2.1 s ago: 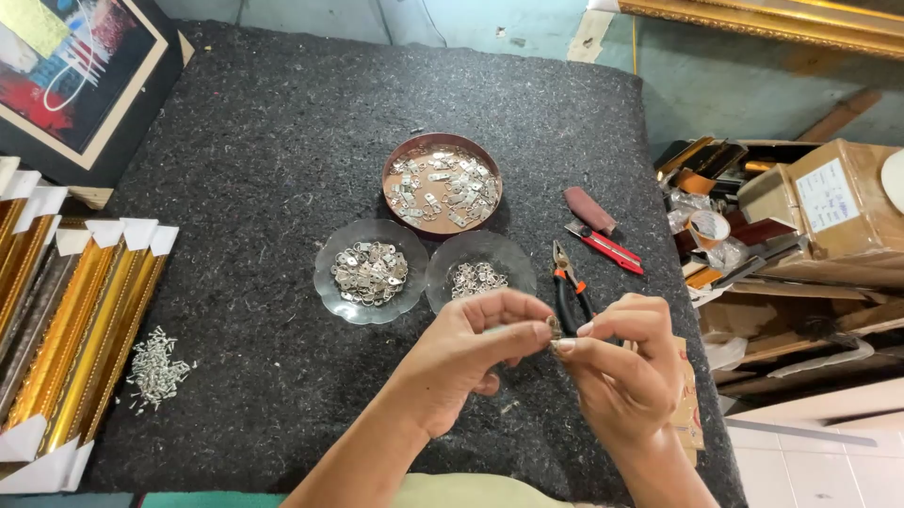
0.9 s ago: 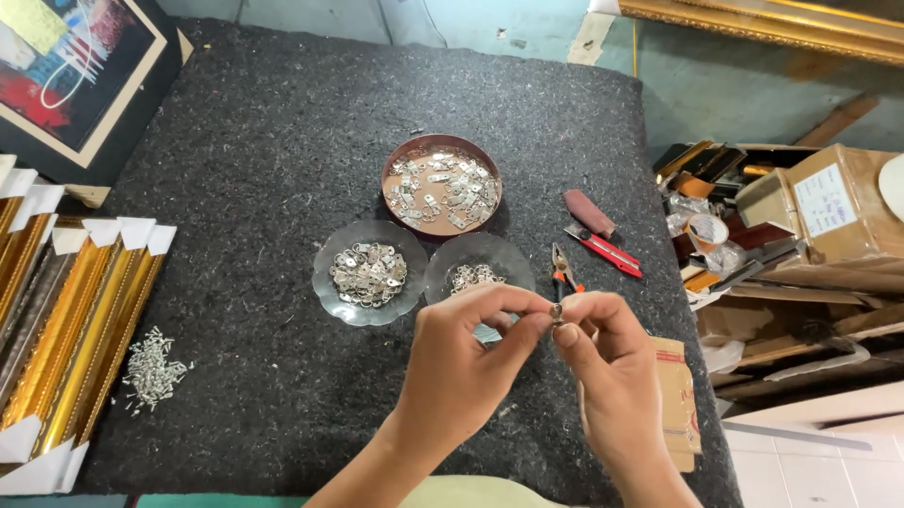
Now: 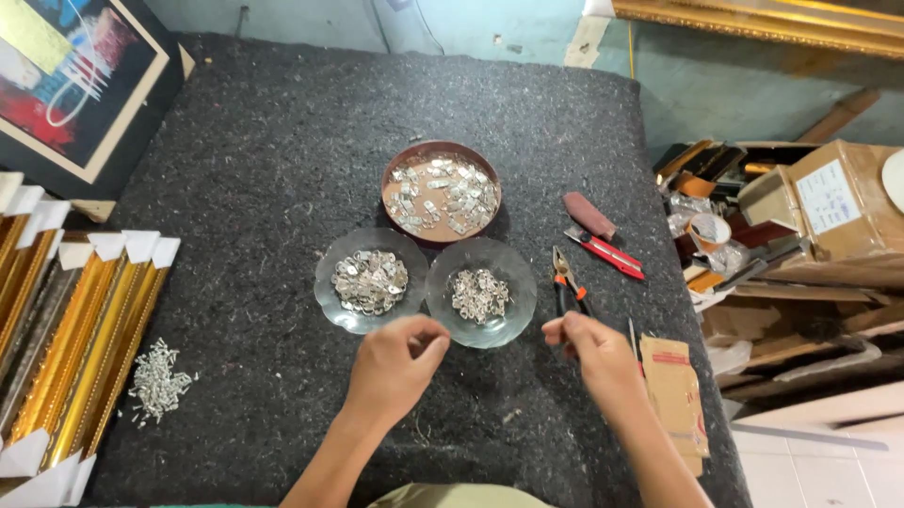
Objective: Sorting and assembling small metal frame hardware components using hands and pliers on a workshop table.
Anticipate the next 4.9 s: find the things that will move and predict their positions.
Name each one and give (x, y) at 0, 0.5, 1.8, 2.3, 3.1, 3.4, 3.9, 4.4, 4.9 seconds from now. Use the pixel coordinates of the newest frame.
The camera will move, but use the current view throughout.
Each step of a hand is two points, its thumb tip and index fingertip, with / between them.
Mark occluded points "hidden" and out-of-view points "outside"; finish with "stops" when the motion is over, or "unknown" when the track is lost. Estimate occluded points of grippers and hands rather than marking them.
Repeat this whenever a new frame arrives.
small wire ring: hidden hidden (479, 330) (451, 347) hidden hidden hidden hidden (429, 299)
left hand: (444, 343)/(448, 340) (439, 347)/(442, 352) (479, 333)/(482, 334) (450, 352)/(449, 350) (411, 319)/(404, 319) (421, 306)/(414, 304) (428, 301)/(423, 294) stops
right hand: (572, 317)/(545, 334) (506, 303)/(503, 302) (492, 339)/(479, 336) (468, 358)/(468, 345) (488, 288)/(482, 267) (487, 282)/(481, 278) (493, 271)/(487, 259) (480, 271)/(475, 259) (488, 260)/(491, 262)

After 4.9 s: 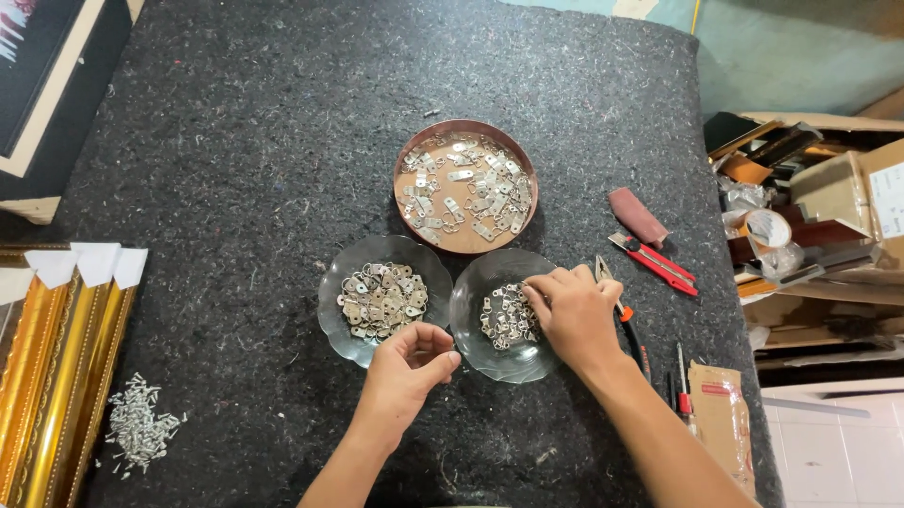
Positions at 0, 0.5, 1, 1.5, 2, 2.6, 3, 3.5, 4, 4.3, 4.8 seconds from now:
small wire ring: (460, 354) (465, 351) (466, 353) (482, 371) (477, 384) (467, 398) (470, 407) (475, 421) (481, 439) (533, 507) hidden
small metal hanger plate: hidden hidden hidden hidden hidden hidden hidden hidden (518, 352) (537, 445) outside
left hand: (458, 356)/(453, 348) (465, 354)/(460, 345) (465, 356)/(460, 344) (481, 374)/(474, 362) (477, 386)/(472, 374) (466, 402)/(463, 389) (454, 418)/(453, 399) (445, 438)/(442, 417) (474, 456)/(466, 422) outside outside
right hand: (525, 289)/(526, 289) (520, 310)/(514, 294) (527, 311)/(518, 302) (548, 314)/(545, 311) (535, 315)/(537, 311) (524, 328)/(515, 327) (513, 336)/(520, 329) (515, 328)/(512, 333) (514, 357)/(514, 351) (558, 438)/(554, 411) (565, 471)/(564, 436)

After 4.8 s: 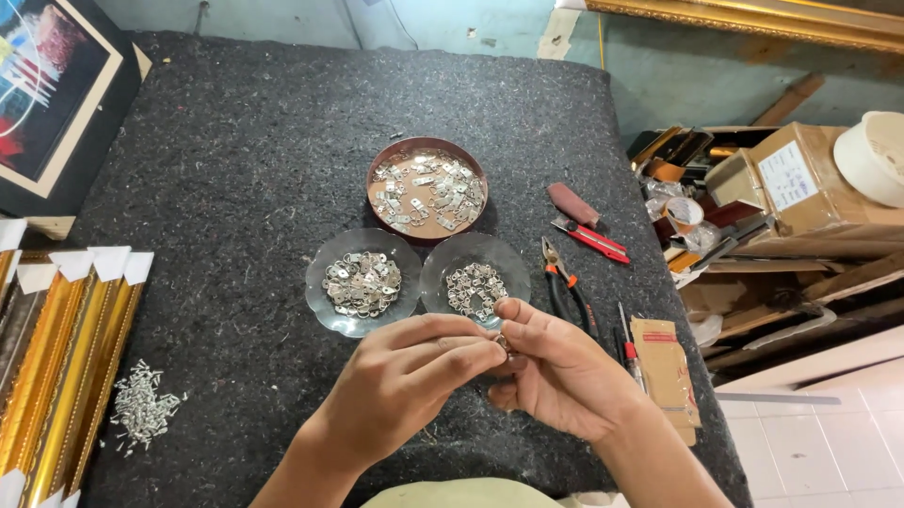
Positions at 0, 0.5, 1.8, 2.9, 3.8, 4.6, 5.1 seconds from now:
small metal hanger plate: (504, 346) (499, 339) (485, 332) (485, 330) (487, 328) (483, 325) (466, 325)
left hand: (479, 362)/(498, 356) (483, 365)/(498, 355) (482, 344)/(480, 337) (483, 342)/(485, 332) (483, 332)/(484, 348) (473, 328)/(470, 340) (458, 333)/(462, 334)
right hand: (502, 328)/(502, 311) (494, 327)/(496, 323) (504, 338)/(488, 341) (501, 330)/(497, 340) (496, 340)/(492, 338) (504, 341)/(493, 337) (552, 309)/(566, 290)

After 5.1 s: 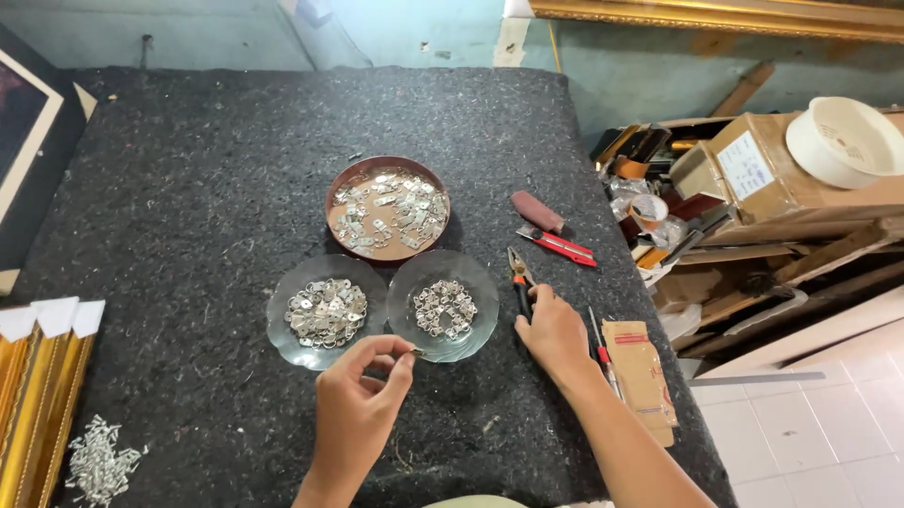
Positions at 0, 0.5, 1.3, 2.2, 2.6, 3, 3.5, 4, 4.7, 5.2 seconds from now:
pliers with black and orange handles: (524, 279) (533, 275) (422, 409) (445, 420) (448, 416) (441, 419) (457, 408) (474, 339) (515, 289) (515, 289)
small metal hanger plate: (420, 351) (392, 340) (377, 330) (376, 347) (376, 345) (372, 348) (379, 340) (355, 308) (436, 353) (445, 384)
left hand: (412, 360)/(416, 360) (379, 347)/(388, 339) (358, 337)/(378, 323) (361, 345)/(381, 334) (361, 346)/(382, 336) (355, 347)/(374, 344) (358, 341)/(378, 337) (347, 313)/(346, 323) (426, 348)/(428, 364) (410, 388)/(418, 395)
right hand: (520, 319)/(534, 298) (539, 288)/(539, 314) (457, 398)/(494, 437) (474, 403)/(508, 461) (467, 407)/(511, 451) (457, 417)/(500, 458) (471, 398)/(507, 441) (479, 363)/(480, 381) (457, 344)/(439, 348) (449, 374)/(457, 393)

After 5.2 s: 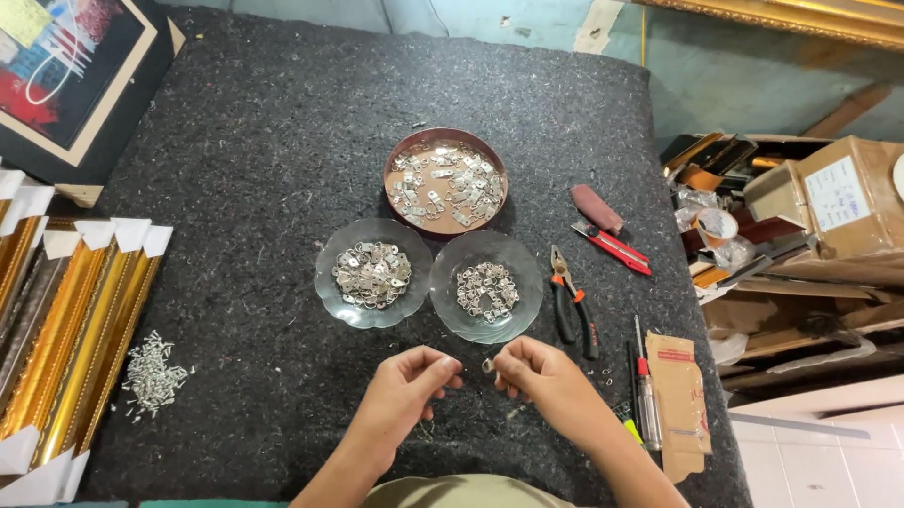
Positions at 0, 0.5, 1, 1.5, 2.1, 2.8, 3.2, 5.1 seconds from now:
left hand: (455, 363)/(462, 372) (369, 347)/(357, 317) (340, 345)/(293, 279) (336, 346)/(295, 279) (339, 343)/(298, 279) (339, 334)/(313, 278) (335, 334)/(311, 277) unknown
right hand: (495, 357)/(499, 376) (510, 331)/(519, 307) (500, 339)/(538, 303) (499, 338)/(536, 301) (502, 337)/(538, 302) (504, 336)/(539, 300) (498, 336)/(535, 299) (435, 171)/(434, 171)

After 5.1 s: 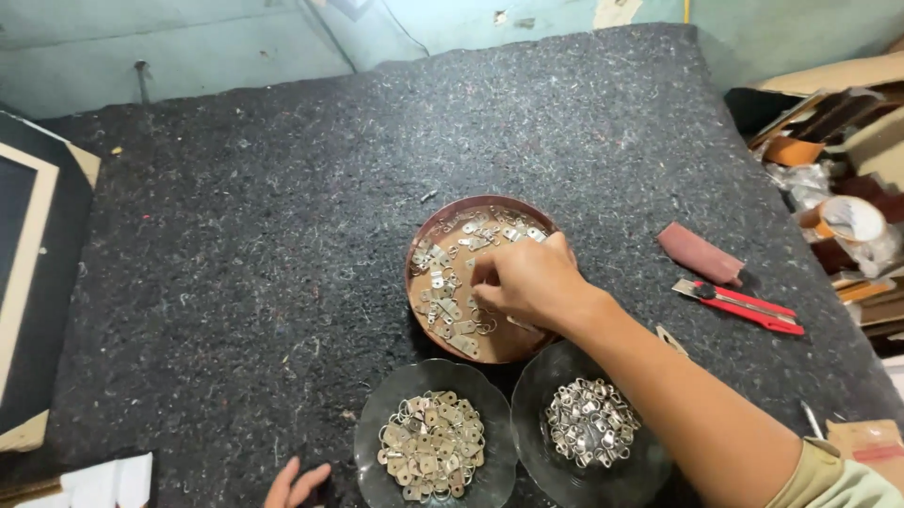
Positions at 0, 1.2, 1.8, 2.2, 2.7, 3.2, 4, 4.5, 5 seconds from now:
right hand: (482, 290)/(478, 287) (457, 262)/(448, 262) (454, 290)/(444, 281) (467, 289)/(464, 278) (472, 264)/(480, 256) (462, 259)/(452, 250) (447, 250)/(440, 251) (441, 267)/(449, 256) (485, 289)/(485, 288)

